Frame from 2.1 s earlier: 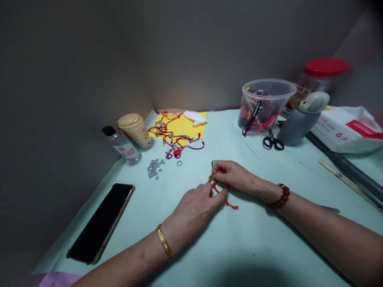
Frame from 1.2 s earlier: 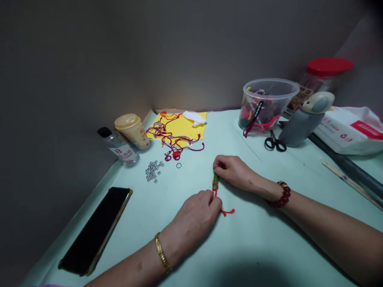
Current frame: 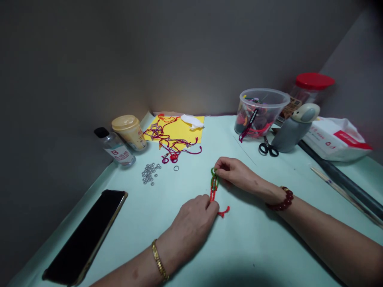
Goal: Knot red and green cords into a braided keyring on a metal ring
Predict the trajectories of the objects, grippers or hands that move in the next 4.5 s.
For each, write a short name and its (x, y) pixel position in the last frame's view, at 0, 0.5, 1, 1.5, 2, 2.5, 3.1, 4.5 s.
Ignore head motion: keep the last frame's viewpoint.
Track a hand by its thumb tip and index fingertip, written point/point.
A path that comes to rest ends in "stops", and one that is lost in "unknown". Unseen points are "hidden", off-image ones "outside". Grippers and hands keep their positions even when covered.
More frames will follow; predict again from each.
left hand: (207, 213)/(212, 217) (210, 214)/(213, 219) (213, 221)/(214, 218) (210, 223)/(211, 215) (206, 223)/(210, 220) (207, 228)/(215, 233) (197, 216)/(205, 207) (196, 214)/(194, 221)
right hand: (217, 173)/(217, 174) (220, 168)/(218, 171) (219, 168)/(216, 166) (229, 220)/(230, 220) (229, 226)/(232, 236) (232, 231)/(227, 237) (246, 211)/(250, 220) (231, 223)/(216, 217)

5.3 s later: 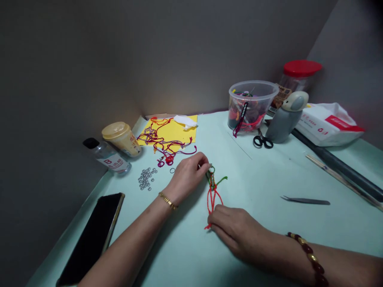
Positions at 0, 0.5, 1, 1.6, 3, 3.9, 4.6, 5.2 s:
left hand: (210, 165)/(207, 169) (214, 170)/(210, 170) (214, 170)/(212, 163) (214, 171)/(211, 169) (207, 214)/(203, 218) (200, 202)/(200, 210) (216, 171)/(206, 177) (214, 168)/(210, 174)
right hand: (213, 227)/(216, 237) (214, 229)/(216, 239) (216, 223)/(217, 234) (221, 233)/(217, 244) (225, 224)/(222, 228) (212, 213)/(207, 218) (214, 212)/(207, 219) (212, 216)/(210, 226)

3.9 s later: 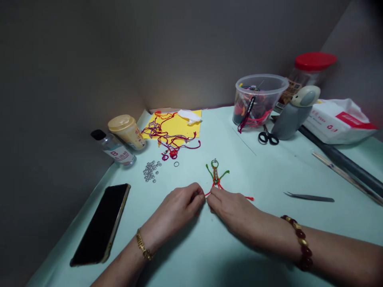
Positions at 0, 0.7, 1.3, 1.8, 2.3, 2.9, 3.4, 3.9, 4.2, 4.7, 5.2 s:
left hand: (202, 195)/(203, 201) (219, 166)/(208, 171) (216, 163)/(212, 169) (216, 163)/(213, 168) (214, 167)/(206, 177) (217, 187)/(213, 194) (214, 188)/(209, 192) (211, 181)/(210, 189) (209, 180)/(208, 184) (211, 185)/(209, 191) (209, 185)/(210, 189)
right hand: (214, 205)/(209, 210) (216, 204)/(209, 210) (214, 208)/(212, 218) (217, 214)/(214, 224) (216, 214)/(214, 223) (216, 216)/(214, 225) (229, 200)/(222, 198) (225, 185)/(226, 190) (228, 182)/(226, 187) (223, 186)/(226, 190) (222, 186)/(224, 187)

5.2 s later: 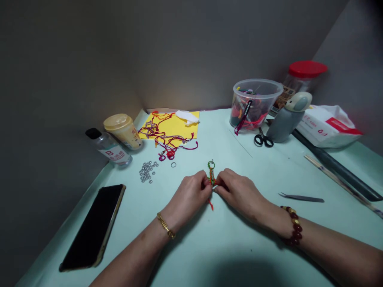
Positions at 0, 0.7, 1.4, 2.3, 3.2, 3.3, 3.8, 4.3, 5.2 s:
right hand: (220, 187)/(221, 188) (224, 182)/(226, 189) (219, 188)/(222, 192) (217, 188)/(220, 188) (219, 184)/(213, 187) (220, 185)/(213, 187) (215, 186)/(223, 192) (220, 185)/(220, 190) (219, 186)/(218, 191)

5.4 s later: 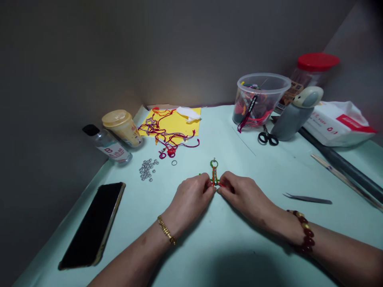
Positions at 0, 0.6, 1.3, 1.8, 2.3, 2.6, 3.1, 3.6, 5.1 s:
left hand: (211, 187)/(209, 194) (211, 188)/(210, 190) (210, 183)/(210, 193) (213, 183)/(212, 187) stops
right hand: (221, 188)/(224, 191) (222, 188)/(225, 190) (225, 182)/(223, 191) (226, 184)/(227, 189) (228, 182)/(223, 184) (226, 182)/(224, 186) (225, 182)/(224, 187) (224, 182)/(223, 186) (232, 180)/(233, 187)

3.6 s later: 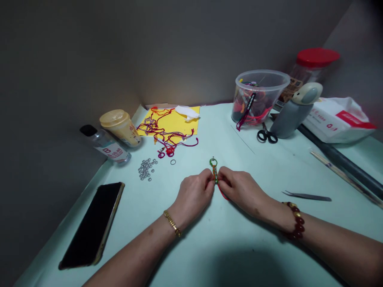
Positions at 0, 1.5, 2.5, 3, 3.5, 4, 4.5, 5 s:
right hand: (223, 181)/(222, 185) (230, 178)/(232, 185) (221, 181)/(226, 186) (220, 183)/(222, 183) stops

